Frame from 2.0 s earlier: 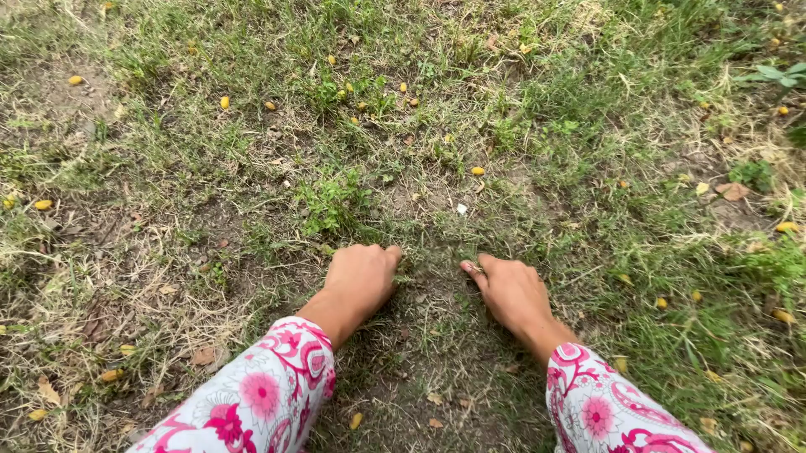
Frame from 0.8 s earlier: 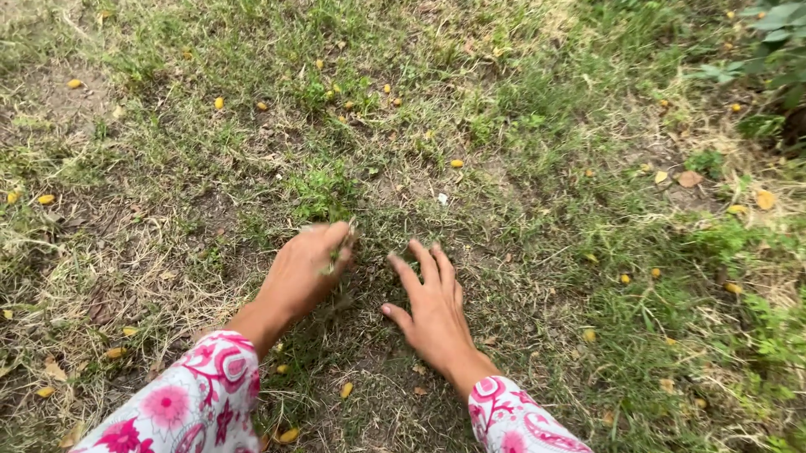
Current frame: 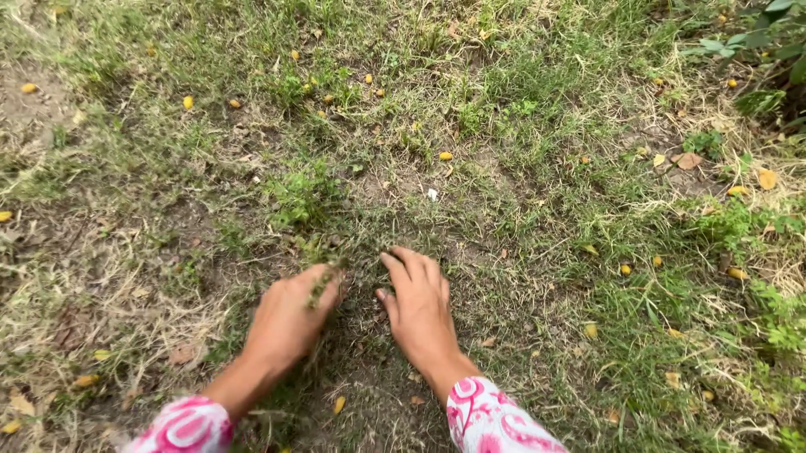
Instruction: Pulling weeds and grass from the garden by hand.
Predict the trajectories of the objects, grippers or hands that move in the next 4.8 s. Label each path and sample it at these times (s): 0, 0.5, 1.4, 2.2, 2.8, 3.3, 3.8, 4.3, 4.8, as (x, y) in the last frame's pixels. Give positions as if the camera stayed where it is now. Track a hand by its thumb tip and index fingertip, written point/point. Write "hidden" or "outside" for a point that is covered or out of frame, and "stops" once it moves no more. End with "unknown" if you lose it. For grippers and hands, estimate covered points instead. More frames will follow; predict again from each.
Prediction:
clump of pulled grass and weeds: (321, 284) (345, 294) (362, 285) (361, 261) (339, 309) (347, 248) (368, 245) (366, 231) (366, 242)
left hand: (333, 277)/(335, 280) (363, 301)/(334, 274) (385, 295)/(329, 284) (351, 261)/(345, 275) (334, 311)/(340, 307) (333, 229)/(332, 226) (356, 226)/(369, 210) (354, 228)/(352, 229) (353, 236)/(345, 248)
right hand: (379, 290)/(387, 250) (381, 293)/(419, 278) (399, 288)/(447, 314) (395, 344)/(409, 365) (397, 287)/(418, 318) (469, 235)/(454, 194) (482, 231)/(488, 197) (474, 222)/(485, 226) (461, 228)/(467, 234)

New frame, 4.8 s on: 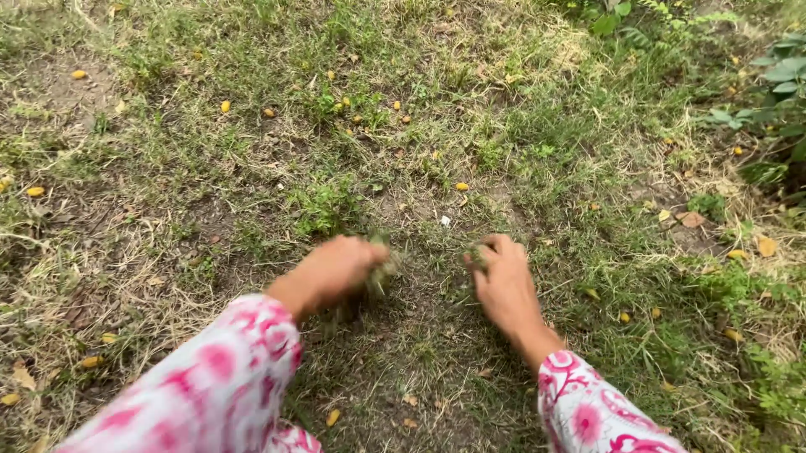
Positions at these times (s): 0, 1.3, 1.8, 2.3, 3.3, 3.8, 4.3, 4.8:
clump of pulled grass and weeds: (379, 266) (364, 275) (384, 256) (408, 255) hidden hidden hidden hidden
left hand: (368, 259)/(359, 269) (348, 283)/(343, 290) (402, 264)/(400, 278) (428, 269)/(410, 203) unknown
right hand: (473, 261)/(477, 267) (426, 253)/(440, 273) (428, 254)/(416, 268) (432, 214)/(411, 218) outside unknown

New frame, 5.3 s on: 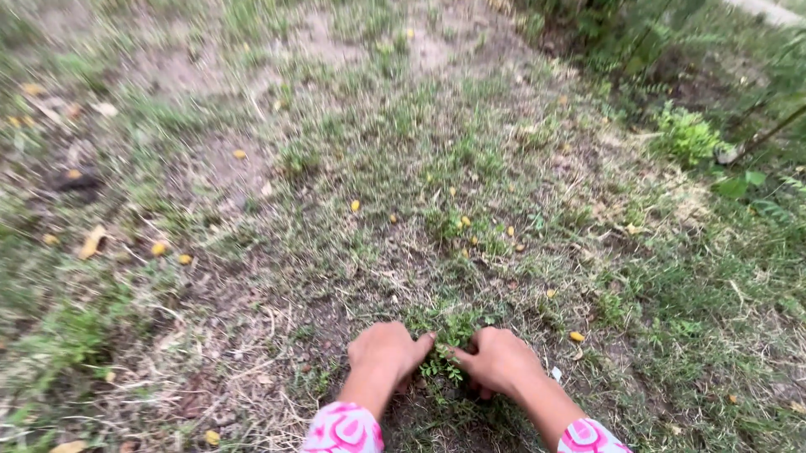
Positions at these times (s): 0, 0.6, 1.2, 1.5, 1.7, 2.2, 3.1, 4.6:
left hand: (433, 334)/(397, 369) (436, 304)/(418, 370) (431, 347)/(396, 361) (441, 305)/(421, 304) (484, 270)/(462, 257) (501, 290)/(474, 290) (486, 315)/(472, 317) (762, 399)/(707, 393)
right hand: (450, 353)/(473, 372) (455, 358)/(478, 371) (523, 252)/(533, 249) (513, 278)/(519, 281) (507, 288)/(514, 289) (505, 279)/(505, 299) (494, 285)/(501, 309) (775, 416)/(778, 442)

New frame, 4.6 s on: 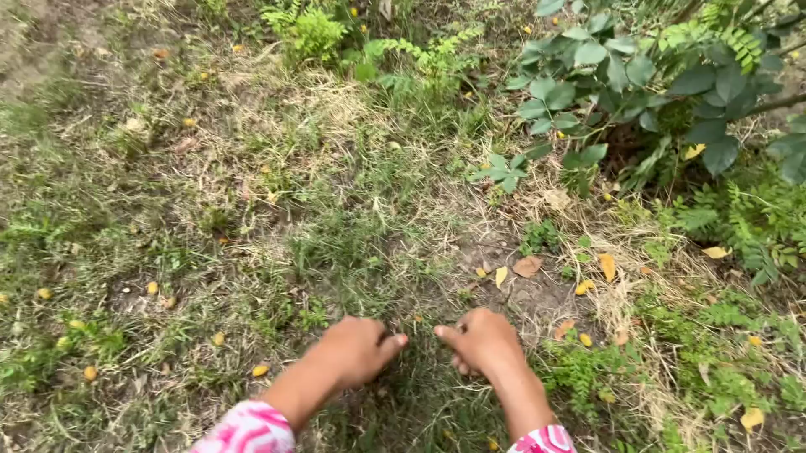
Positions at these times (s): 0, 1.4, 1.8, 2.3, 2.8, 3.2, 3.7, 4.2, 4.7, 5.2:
left hand: (408, 339)/(378, 354) (363, 345)/(356, 360) (344, 359)/(333, 362) (371, 362)/(345, 343) (349, 351)/(348, 338) (360, 354)/(351, 356) (314, 366)/(312, 363) (317, 365)/(300, 377) (337, 340)/(321, 376) (351, 329)/(318, 367)
right hand: (438, 331)/(450, 351) (389, 302)/(404, 337) (387, 320)/(396, 349) (415, 336)/(423, 372) (386, 353)/(411, 374) (400, 352)/(405, 363) (347, 337)/(378, 373) (344, 349)/(358, 377) (353, 343)/(367, 361) (362, 346)/(379, 359)

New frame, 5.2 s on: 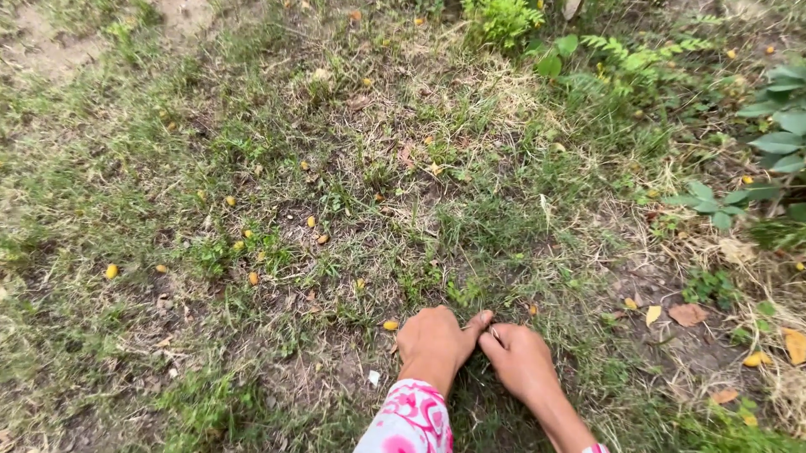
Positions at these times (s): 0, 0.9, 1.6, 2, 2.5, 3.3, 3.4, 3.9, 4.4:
handful of grass blades: hidden hidden (467, 361) (475, 352) (481, 347) (483, 348) (482, 343) (473, 405) (527, 414)
left hand: (491, 316)/(442, 341) (461, 339)/(455, 347) (475, 339)/(465, 364) (489, 349)/(458, 371) (483, 362)/(464, 360) (470, 359)/(464, 361) (466, 356)/(466, 359) (464, 391)/(461, 401) (540, 422)/(500, 429)
right hand: (485, 337)/(498, 355) (501, 326)/(527, 362) (482, 333)/(519, 353) (505, 331)/(520, 350) (561, 346)/(618, 370) (537, 336)/(536, 371) (530, 326)/(530, 366) (569, 352)/(583, 394) (541, 445)/outside

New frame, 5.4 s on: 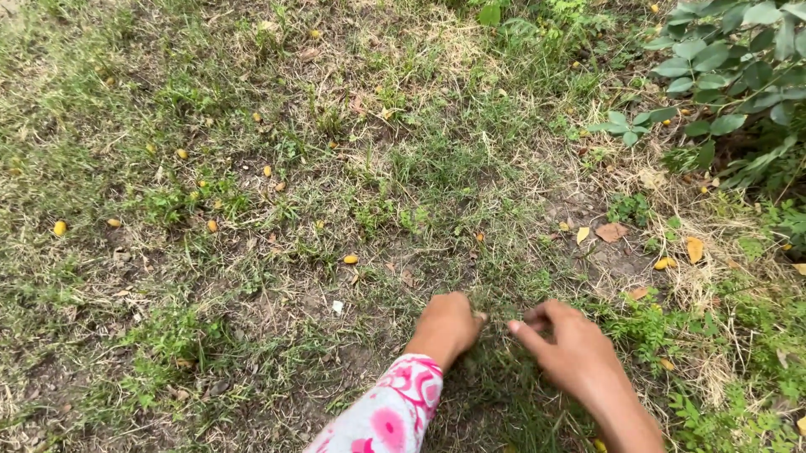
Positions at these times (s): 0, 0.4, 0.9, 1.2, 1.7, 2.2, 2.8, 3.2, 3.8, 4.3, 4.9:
handful of grass blades: (480, 315) (490, 333) (488, 339) (507, 313) (473, 325) (492, 316) (514, 347) (502, 336) (513, 347) (528, 370) (504, 336)
tuft of grass blades: hidden hidden (528, 327) (516, 333) (535, 311) (536, 332) (545, 334) (549, 322) (605, 363) (540, 399) (530, 368)
left hand: (492, 317)/(466, 327) (513, 349)/(464, 342) (509, 294)/(475, 313) (507, 307)/(494, 317) (463, 326)/(469, 329) (507, 324)/(494, 340) (510, 366)/(495, 355) (497, 355)/(487, 350) (530, 363)/(496, 373) (557, 371)/(497, 378) (504, 343)/(494, 353)
right hand: (507, 326)/(526, 325) (506, 349)/(522, 358) (507, 330)/(528, 366) (507, 339)/(520, 364) (527, 315)/(545, 324) (528, 331)/(534, 335) (536, 315)/(537, 342) (543, 308)/(530, 326) (596, 357)/(607, 411) (535, 404)/(542, 427) (525, 367)/(534, 366)

